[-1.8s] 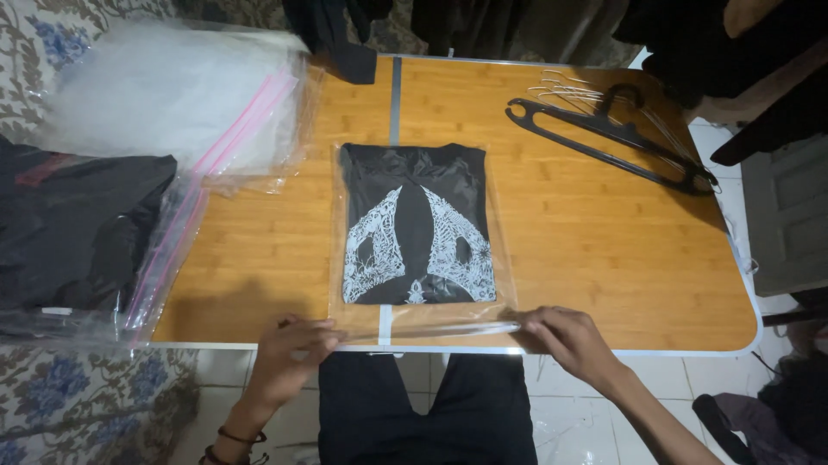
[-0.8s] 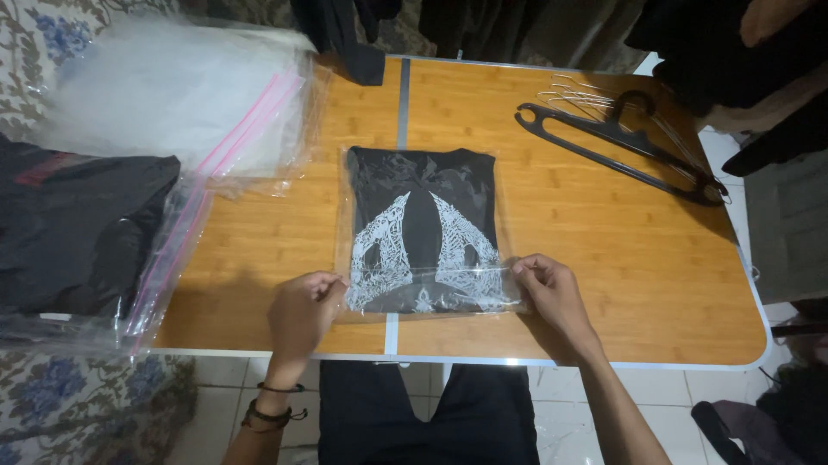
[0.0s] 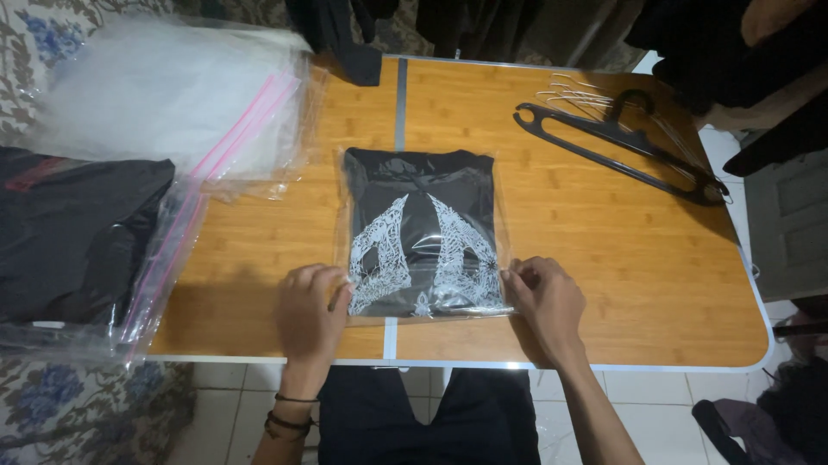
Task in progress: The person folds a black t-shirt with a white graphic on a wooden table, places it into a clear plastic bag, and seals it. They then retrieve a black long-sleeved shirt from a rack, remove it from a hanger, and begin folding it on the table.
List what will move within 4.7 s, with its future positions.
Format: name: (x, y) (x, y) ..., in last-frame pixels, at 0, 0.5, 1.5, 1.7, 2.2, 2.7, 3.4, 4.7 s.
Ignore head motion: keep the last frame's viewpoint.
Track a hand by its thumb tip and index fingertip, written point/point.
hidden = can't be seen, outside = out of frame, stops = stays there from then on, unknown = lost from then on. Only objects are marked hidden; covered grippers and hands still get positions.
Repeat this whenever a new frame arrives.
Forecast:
left hand: (352, 284)/(341, 276) (336, 285)/(336, 282) (407, 305)/(397, 291) (403, 281)/(392, 280) (403, 271)/(390, 270) (396, 269)/(388, 265) (381, 274)/(391, 265) (413, 299)/(402, 264)
right hand: (507, 273)/(518, 275) (519, 275)/(521, 271) (465, 294)/(472, 292) (465, 273)/(474, 270) (459, 261)/(474, 260) (458, 265)/(474, 264) (466, 255)/(479, 245) (448, 292)/(471, 261)

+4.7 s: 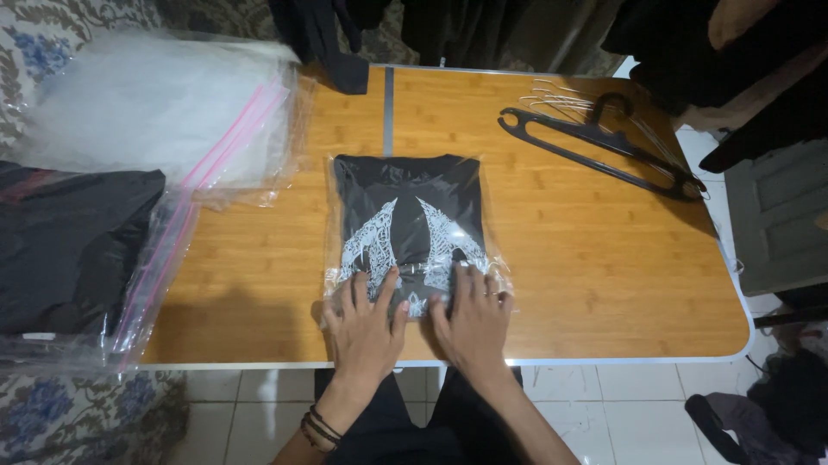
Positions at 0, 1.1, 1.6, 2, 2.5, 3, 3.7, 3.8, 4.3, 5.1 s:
black graphic t-shirt in clear plastic bag: (410, 238) (413, 236) (411, 237) (409, 237) (409, 232) (413, 197) (424, 213) (420, 224) (416, 242) (418, 250)
left hand: (404, 304)/(392, 269) (392, 299)/(345, 267) (388, 299)/(338, 268) (342, 317)/(329, 272) (305, 331)/(304, 279) (352, 239)/(324, 200) (367, 164)/(368, 169) (372, 173)/(371, 184) (374, 208)/(354, 210) (370, 212)/(336, 197)
right hand: (438, 295)/(460, 264) (460, 295)/(497, 265) (466, 294)/(495, 270) (422, 336)/(421, 292) (410, 307)/(408, 282) (470, 200)/(465, 195) (516, 203)/(488, 198) (505, 215)/(482, 212) (497, 228)/(495, 235) (495, 226)/(510, 224)

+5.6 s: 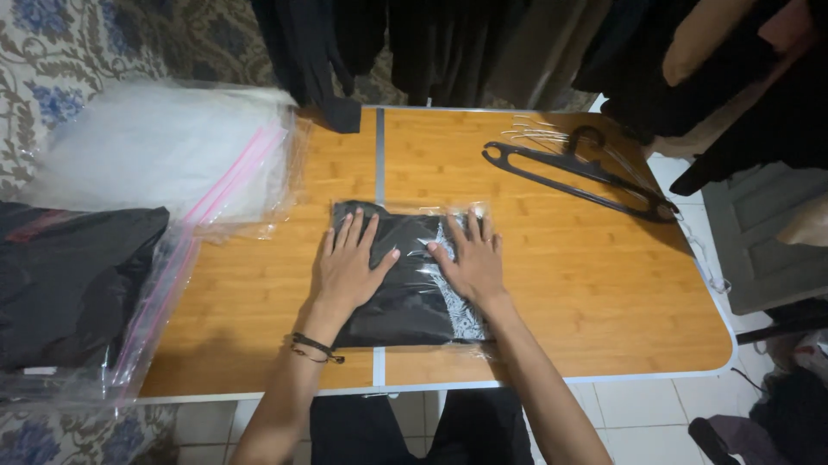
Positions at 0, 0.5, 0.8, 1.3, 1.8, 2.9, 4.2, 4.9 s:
black graphic t-shirt in clear plastic bag: (409, 276) (406, 275) (405, 275) (406, 275) (407, 274) (404, 277) (2, 302) outside
left hand: (395, 253)/(372, 215) (396, 253)/(373, 215) (396, 252)/(372, 217) (396, 253)/(372, 217) (395, 252)/(372, 217) (344, 264)/(329, 259) outside outside
right hand: (430, 247)/(448, 210) (428, 247)/(446, 213) (426, 247)/(445, 214) (426, 248)/(445, 215) (427, 247)/(446, 213) (467, 270)/(487, 256) (78, 272)/(119, 246) (51, 274)/(87, 222)

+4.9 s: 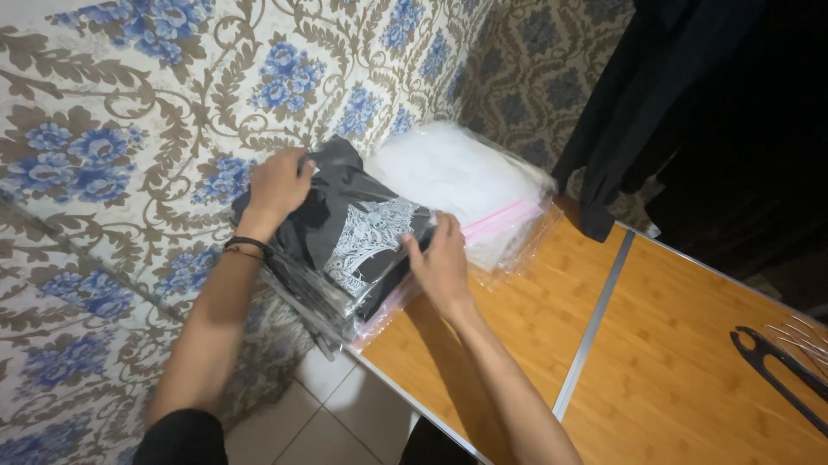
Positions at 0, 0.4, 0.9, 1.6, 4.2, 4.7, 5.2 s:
black graphic t-shirt in clear plastic bag: (342, 230) (339, 218) (337, 206) stops
left hand: (308, 162)/(303, 153) (320, 177)/(313, 167) (378, 207)/(380, 192) (606, 444)/(610, 427) outside (737, 356)/(749, 362) outside
right hand: (404, 235)/(436, 214) (384, 256)/(384, 225) (502, 310)/(514, 280) (622, 442)/(625, 431) unknown

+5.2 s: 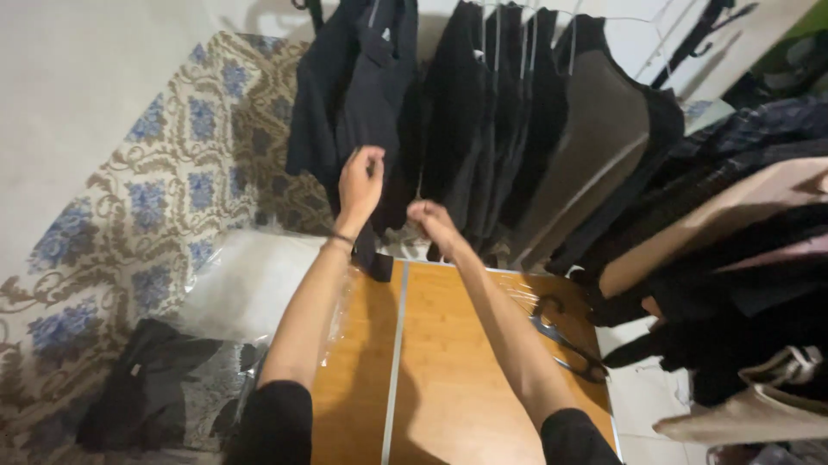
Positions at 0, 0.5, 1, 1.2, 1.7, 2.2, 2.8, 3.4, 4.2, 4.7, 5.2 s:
black long-sleeved collared shirt: (379, 116) (382, 126) (388, 124) (397, 130) (392, 118) (365, 212) (412, 340) (422, 367) (423, 389) stops
white wire hanger: (375, 15) (388, 9) (394, 4) (408, 2) outside (390, 34) (433, 243) (442, 336) (453, 362) (449, 362) (455, 373)
left hand: (381, 159)/(381, 155) (382, 84)/(353, 48) (381, 68)/(376, 72) (394, 65)/(385, 66) (350, 51)/(342, 56) (271, 153)/(268, 149) (361, 297)/(352, 296) (391, 365)/(384, 356) (403, 392)/(396, 384) (400, 391)/(395, 385) (400, 397)/(395, 395)
right hand: (413, 211)/(411, 212) (393, 103)/(400, 88) (396, 95)/(403, 88) (398, 86)/(408, 77) (452, 58)/(475, 21) (476, 78)/(485, 50) (497, 266)/(505, 258) (486, 363)/(493, 358) (490, 388)/(498, 387) (484, 386)/(491, 383) (481, 395)/(488, 382)

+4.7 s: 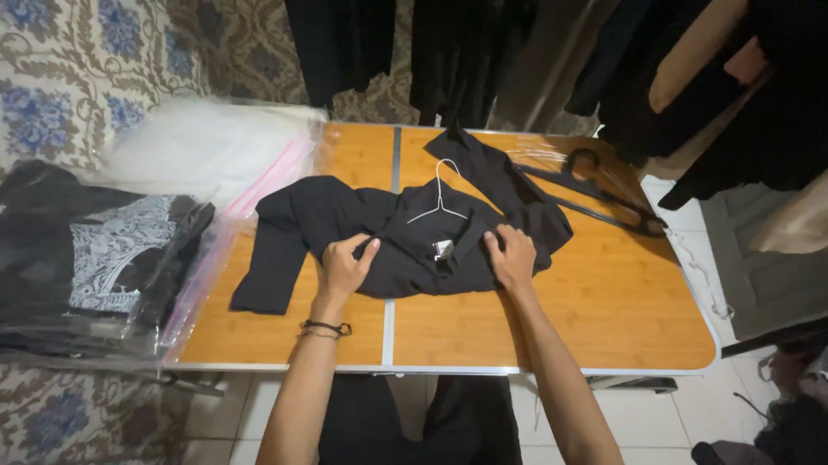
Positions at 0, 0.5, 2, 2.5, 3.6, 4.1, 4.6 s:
black long-sleeved collared shirt: (408, 243) (404, 245) (403, 240) (406, 242) (400, 244) (399, 259) (412, 272)
white wire hanger: (440, 211) (446, 212) (474, 216) (458, 240) (456, 253) (541, 221) (599, 154)
left hand: (378, 240)/(371, 238) (377, 245)/(372, 246) (365, 232)/(366, 234) (370, 233)/(367, 237) (355, 234)/(368, 236) (362, 253)/(366, 249) (399, 249)/(378, 232)
right hand: (487, 233)/(495, 233) (483, 230)/(490, 215) (493, 206)/(495, 212) (475, 232)/(480, 237) (487, 249)/(482, 255) (581, 185)/(566, 191) (627, 155)/(616, 165)

